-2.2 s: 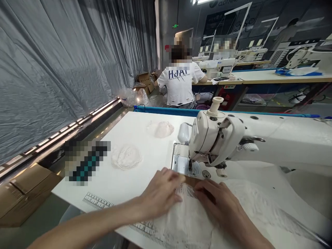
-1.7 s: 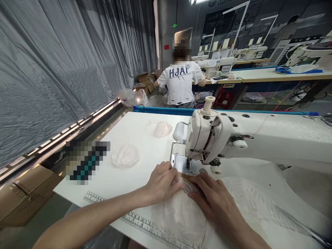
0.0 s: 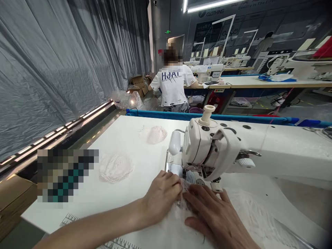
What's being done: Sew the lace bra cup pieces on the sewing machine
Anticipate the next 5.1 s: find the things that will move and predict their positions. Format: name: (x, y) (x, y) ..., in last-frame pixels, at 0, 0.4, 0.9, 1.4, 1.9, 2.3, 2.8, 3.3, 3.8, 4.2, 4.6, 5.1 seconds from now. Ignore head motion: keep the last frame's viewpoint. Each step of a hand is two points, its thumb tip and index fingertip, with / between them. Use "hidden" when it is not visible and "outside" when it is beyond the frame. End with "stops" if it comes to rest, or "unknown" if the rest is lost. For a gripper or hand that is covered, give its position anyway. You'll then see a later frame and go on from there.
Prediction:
white lace bra cup piece: (179, 211) (182, 183) (182, 180) (183, 180) (182, 179) (181, 178) (176, 167) (178, 171) (182, 172) (179, 169) (169, 162) (152, 201)
left hand: (181, 193)/(182, 195) (184, 181)/(179, 184) (176, 187)/(182, 191) (177, 182)/(183, 189) (180, 188)/(183, 194) (182, 190)/(185, 195) (183, 183)/(186, 180) (177, 185)/(182, 190) (177, 185)/(183, 188) (178, 185)/(182, 186) (181, 188)/(174, 170) outside/(158, 232)
right hand: (186, 215)/(184, 196) (188, 213)/(184, 186) (191, 201)/(188, 192) (201, 195)/(189, 197) (202, 200)/(189, 202) (194, 201)/(188, 197) (191, 196)/(187, 179) (197, 199)/(192, 189) (203, 194)/(196, 189) (200, 195)/(196, 183) (198, 195)/(195, 186) outside/(162, 232)

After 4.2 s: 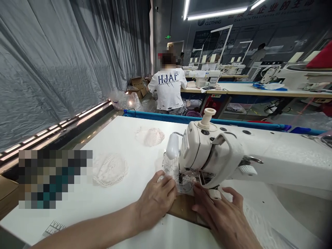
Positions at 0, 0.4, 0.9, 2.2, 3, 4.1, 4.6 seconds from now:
white lace bra cup piece: (175, 173) (165, 165) (147, 207) hidden hidden (156, 195) (152, 190)
left hand: (174, 190)/(178, 191) (177, 193)/(170, 173) outside/(152, 241) unknown
right hand: (197, 201)/(192, 188) (195, 201)/(192, 191) outside/(156, 242) unknown

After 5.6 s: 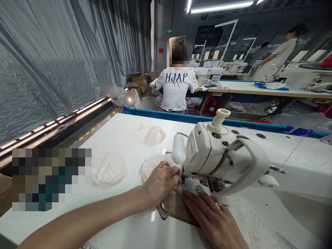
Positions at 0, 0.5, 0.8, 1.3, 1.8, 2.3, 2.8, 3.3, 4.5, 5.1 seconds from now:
white lace bra cup piece: (158, 170) (161, 168) (161, 169) (162, 166) (156, 163) (188, 188) (259, 245) outside stops
white lace bra cup piece: (254, 225) (254, 225) (254, 225) (254, 225) (254, 225) (235, 221) hidden outside hidden outside
left hand: (180, 182)/(175, 185) (177, 184)/(180, 188) (179, 190)/(182, 194) (181, 188)/(182, 190) (174, 180)/(180, 175) unknown
right hand: (198, 211)/(184, 197) (198, 218)/(183, 202) (194, 217)/(183, 205) (187, 220)/(183, 201) (183, 240)/(183, 227) (231, 233)/(219, 231) unknown

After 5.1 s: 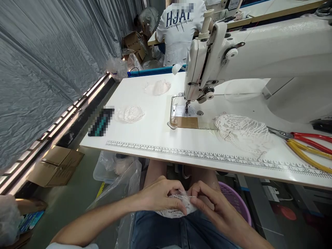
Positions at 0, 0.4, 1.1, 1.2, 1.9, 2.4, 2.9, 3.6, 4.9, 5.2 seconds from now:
white lace bra cup piece: (176, 206) (186, 201) (188, 193) (187, 192) (185, 193) (184, 195) (184, 196) (187, 197) (167, 116) (179, 130)
left hand: (191, 214)/(184, 199) (188, 201)/(185, 203) (188, 200)/(186, 196) (187, 196)/(184, 194) (181, 184)/(173, 189) (182, 184)/(175, 190) (183, 186)/(178, 192) (182, 188)/(182, 191) (166, 95)/(164, 109) (169, 90)/(166, 113)
right hand: (192, 196)/(194, 203) (192, 192)/(194, 200) (186, 194)/(188, 197) (185, 192)/(187, 194) (195, 203)/(197, 206) (192, 198)/(195, 208) (193, 202)/(200, 210) (195, 204)/(203, 213) (229, 128)/(228, 121) (194, 123)/(182, 123)

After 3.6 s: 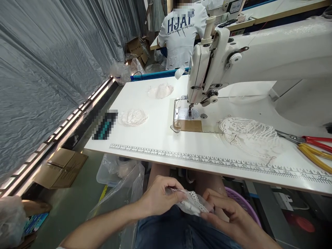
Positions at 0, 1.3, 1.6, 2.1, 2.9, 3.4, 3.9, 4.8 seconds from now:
white lace bra cup piece: (192, 203) (170, 120) (183, 134) (180, 138) (194, 155) (193, 137) (195, 132) (191, 115)
left hand: (187, 194)/(187, 197) (170, 100)/(167, 113) (172, 95)/(169, 117) (166, 103)/(167, 123) (196, 159)/(195, 133) (182, 126)/(192, 118) (187, 123)/(191, 123) (192, 120)/(188, 119)
right hand: (201, 212)/(209, 222) (234, 132)/(233, 124) (198, 128)/(185, 127) (205, 114)/(198, 123) (197, 145)/(218, 154) (199, 120)/(210, 128) (203, 117)/(204, 116) (196, 126)/(195, 120)

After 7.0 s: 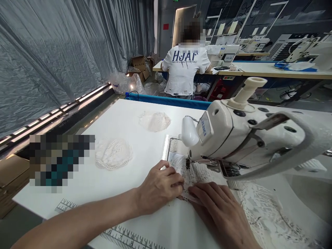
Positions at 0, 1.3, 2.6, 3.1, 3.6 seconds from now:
white lace bra cup piece: (189, 177) (181, 156) (178, 148) (159, 192) (158, 203)
left hand: (182, 182)/(180, 187) (183, 176)/(190, 171) (178, 160)/(180, 166) (148, 224)/(144, 235) (181, 188)/(191, 182)
right hand: (197, 196)/(189, 189) (189, 201)/(192, 172) (199, 192)/(197, 174) (208, 218)/(190, 214) (213, 236)/(191, 221)

